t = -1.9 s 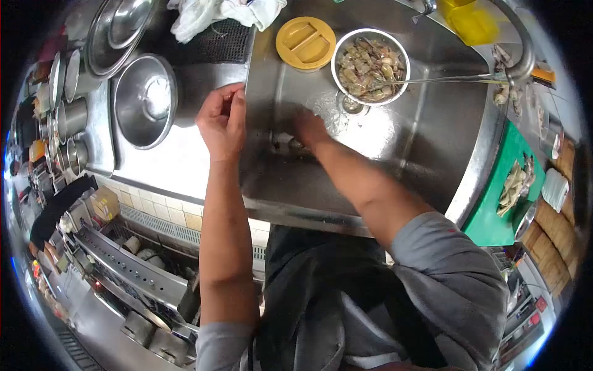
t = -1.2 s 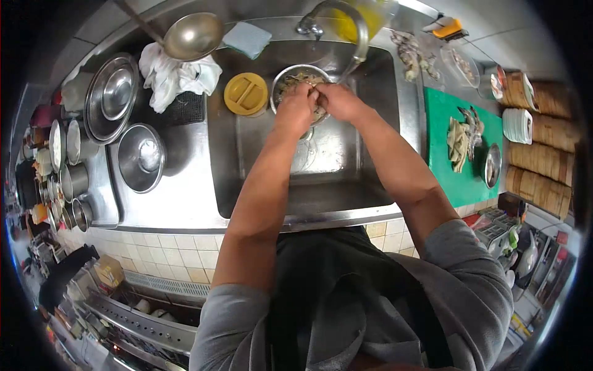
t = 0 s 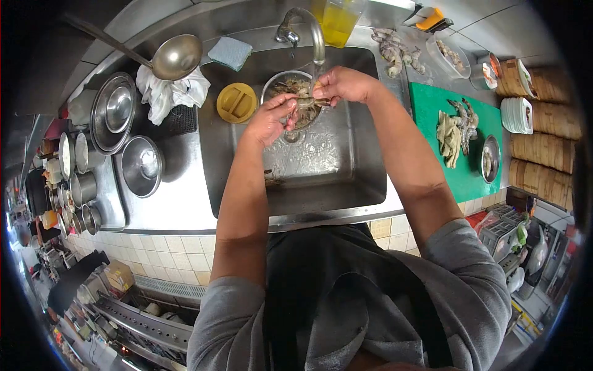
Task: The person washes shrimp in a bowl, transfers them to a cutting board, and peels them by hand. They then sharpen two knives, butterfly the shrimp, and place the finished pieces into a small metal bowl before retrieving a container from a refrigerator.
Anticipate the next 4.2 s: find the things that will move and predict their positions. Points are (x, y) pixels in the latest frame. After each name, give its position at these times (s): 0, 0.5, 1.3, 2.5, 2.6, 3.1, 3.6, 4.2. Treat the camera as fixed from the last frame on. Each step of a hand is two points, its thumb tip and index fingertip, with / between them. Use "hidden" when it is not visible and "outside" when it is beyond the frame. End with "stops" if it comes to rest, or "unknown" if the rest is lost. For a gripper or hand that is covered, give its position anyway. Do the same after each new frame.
raw shrimp: (309, 99) (292, 100) (304, 93) (308, 83) (302, 90) (304, 83) (316, 79) (308, 84)
left hand: (294, 102)/(299, 100) (271, 93)/(273, 90) (299, 95)/(299, 91) (299, 85)/(305, 88) (292, 85)/(302, 87) (303, 86)/(305, 76) (300, 88)/(296, 83) (305, 75)/(308, 78)
right hand: (315, 96)/(316, 97) (300, 92)/(298, 99) (305, 83)/(306, 86) (302, 80)/(303, 83) (299, 85)/(298, 86) (310, 74)/(307, 72) (310, 64)/(313, 64) (307, 85)/(309, 84)

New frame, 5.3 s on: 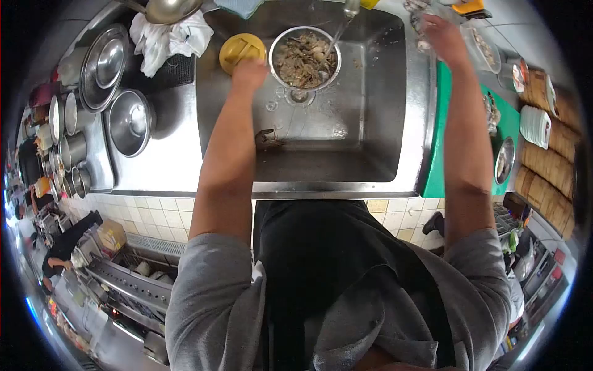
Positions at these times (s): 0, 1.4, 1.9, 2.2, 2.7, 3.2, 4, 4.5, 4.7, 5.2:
raw shrimp: (267, 140) (331, 41) (334, 45) (333, 41) (340, 47) (332, 49) (324, 36) (325, 37) (331, 34) (319, 43)
left hand: (268, 72)/(259, 73) (329, 38)/(317, 34) (326, 17)/(320, 27) (328, 35)/(325, 35) (334, 50)/(330, 43) (323, 33)/(330, 37) (310, 27)/(318, 18) (313, 37)/(312, 34) (317, 29)/(322, 30) (318, 33)/(319, 39)
right hand: (425, 26)/(421, 18) (333, 45)/(331, 37) (329, 58)/(326, 56) (336, 37)/(330, 33) (336, 36)/(342, 43) (339, 32)/(332, 33) (334, 19)/(325, 17) (329, 16)/(331, 18) (331, 27)/(328, 28) (329, 45)/(331, 36)

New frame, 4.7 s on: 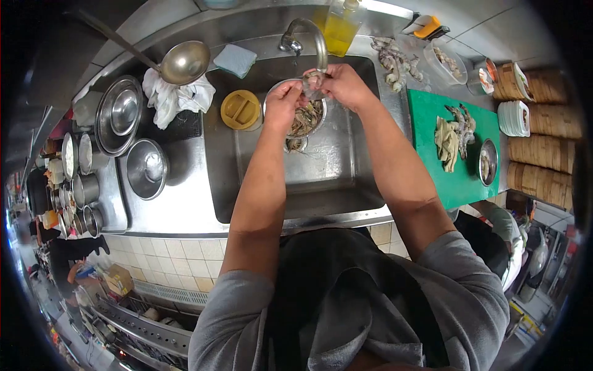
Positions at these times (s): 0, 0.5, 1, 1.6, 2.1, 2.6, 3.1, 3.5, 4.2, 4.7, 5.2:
perforated steel colander bowl: (296, 109) (296, 109) (296, 109) (296, 109) (296, 109) (296, 109) (294, 120) (280, 168) (256, 185) (269, 171) (386, 187)
raw shrimp: (312, 86) (306, 94) (305, 101) (383, 50) hidden hidden hidden hidden hidden hidden hidden
left hand: (300, 84)/(304, 84) (302, 87)/(303, 92) (295, 92)/(303, 95) (295, 95)/(289, 91) (200, 177)/(200, 176) (201, 180)/(200, 177) (204, 178)/(203, 175) (253, 179)/(252, 175) (242, 209)/(238, 207) (242, 206)/(246, 193) (328, 166)/(329, 152)
right hand: (310, 81)/(308, 82) (311, 97)/(312, 88) (311, 106)/(307, 89) (389, 65)/(384, 55) (290, 147)/(299, 148) (296, 142)/(302, 147) (317, 131)/(318, 132) (317, 164)/(315, 162) (332, 116)/(332, 113) (316, 159)/(316, 140) (416, 224)/(411, 207)

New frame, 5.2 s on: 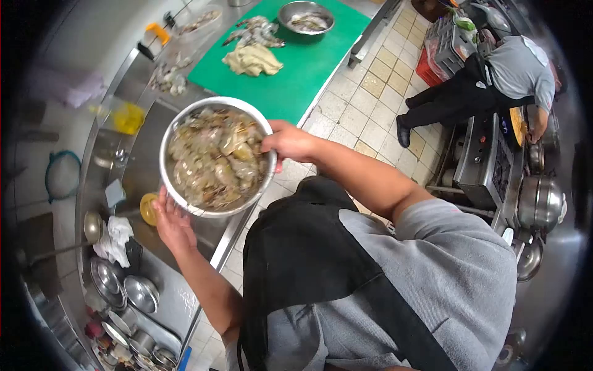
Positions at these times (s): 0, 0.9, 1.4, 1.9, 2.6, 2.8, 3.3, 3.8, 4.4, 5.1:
perforated steel colander bowl: (218, 157) (410, 81) (370, 63) (361, 73) (397, 68) (370, 51) (184, 162) (190, 181) (166, 161) (170, 167)
left hand: (157, 201)/(166, 188) (324, 76)/(317, 81) (341, 100)/(336, 105) (310, 180)/(302, 182) (264, 208)/(258, 205) (271, 169)/(261, 160) (186, 191)/(184, 189) (188, 208)/(186, 206) (168, 180)/(161, 186) (167, 188)/(170, 184)
right hand: (265, 147)/(254, 140) (431, 94)/(426, 92) (389, 64)/(388, 60) (367, 61)/(370, 60) (421, 57)/(417, 59) (401, 31)/(389, 29) (185, 128)/(183, 117) (127, 159)/(129, 153) (145, 174)/(154, 166) (151, 168)/(154, 168)

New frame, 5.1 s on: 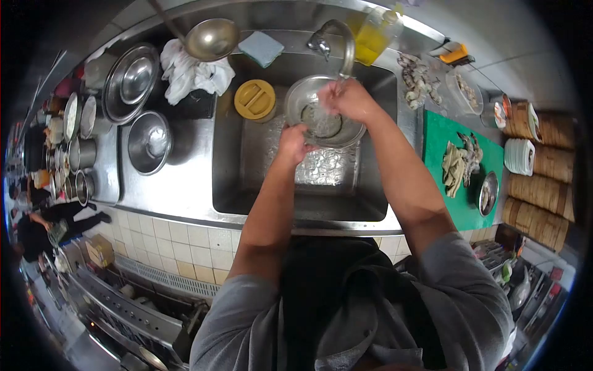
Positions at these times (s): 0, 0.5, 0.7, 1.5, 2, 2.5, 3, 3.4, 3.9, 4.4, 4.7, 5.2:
perforated steel colander bowl: (325, 112) (313, 127) (315, 128) (309, 145) stops
small steel bowl of shrimp: (487, 193) (487, 193) (487, 193) (487, 193) (472, 201) (479, 194) (483, 197) stops
pale yellow cloth: (453, 168) (453, 168) (453, 168) (453, 168) (453, 168) (414, 156) (329, 187) (335, 180) stops
clear oval plastic container: (464, 92) (464, 92) (464, 92) (464, 92) (464, 92) (464, 92) (464, 93) (457, 111) (421, 171) (389, 183) (398, 199) (435, 217)
handful of shrimp scraps: (467, 91) (467, 91) (467, 91) (467, 91) (467, 91) (467, 91) (467, 90) (459, 108) (423, 158) (376, 168) (391, 180) (443, 209)
curved steel faucet: (339, 37) (324, 40) (315, 48) (331, 38) stops
left hand: (306, 124)/(305, 118) (299, 148)/(293, 116) (295, 142)/(289, 116) (298, 171)/(279, 156) (445, 203)/(449, 181) (428, 183)/(434, 170) (362, 208)/(364, 197) (383, 181)/(372, 165) (403, 186)/(391, 158) (374, 213)/(357, 180) (388, 225)/(375, 195) (432, 241)/(426, 216)
right hand: (325, 97)/(323, 98) (319, 42)/(325, 44) (321, 48)/(324, 50) (488, 213)/(488, 214) (475, 217)/(475, 210) (482, 211)/(483, 205) (470, 122)/(474, 113) (468, 144)/(471, 142) (449, 193)/(453, 178) (387, 188)/(395, 170) (399, 200)/(411, 179) (447, 225)/(451, 215)

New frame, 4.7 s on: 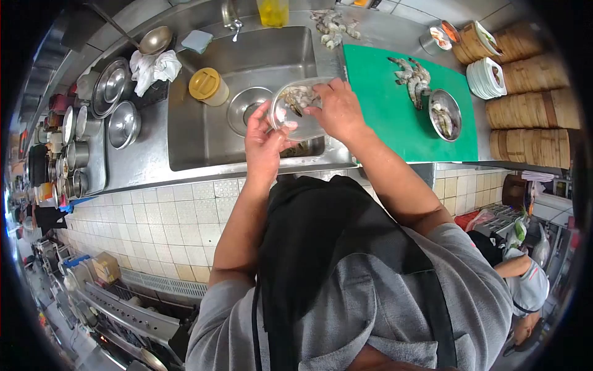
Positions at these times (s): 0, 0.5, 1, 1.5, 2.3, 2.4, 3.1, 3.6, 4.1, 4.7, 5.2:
clear oval plastic container: (304, 109) (373, 131) (332, 118) (246, 96) (233, 89) (234, 81) (246, 64) (249, 69) (245, 68) (249, 63) (283, 59)
handful of shrimp scraps: (300, 98) (380, 121) (437, 189) hidden hidden hidden hidden hidden hidden hidden hidden
left hand: (289, 127)/(270, 104) (364, 146)/(348, 121) (320, 139)/(306, 123) (229, 111)/(222, 109) (211, 97)/(210, 96) (213, 91)/(211, 90) (228, 70)/(222, 59) (230, 79)/(232, 76) (232, 62)/(230, 59) (232, 70)/(235, 67) (248, 33)/(251, 37)
right hand: (310, 112)/(315, 88) (387, 134)/(390, 123) (437, 185)/(436, 183) (407, 141)/(402, 137) (257, 32)/(256, 28) (255, 35)/(255, 30) (241, 69)/(240, 65) (267, 53)/(261, 37) (239, 69)/(243, 63) (256, 52)/(265, 43) (295, 86)/(293, 53)

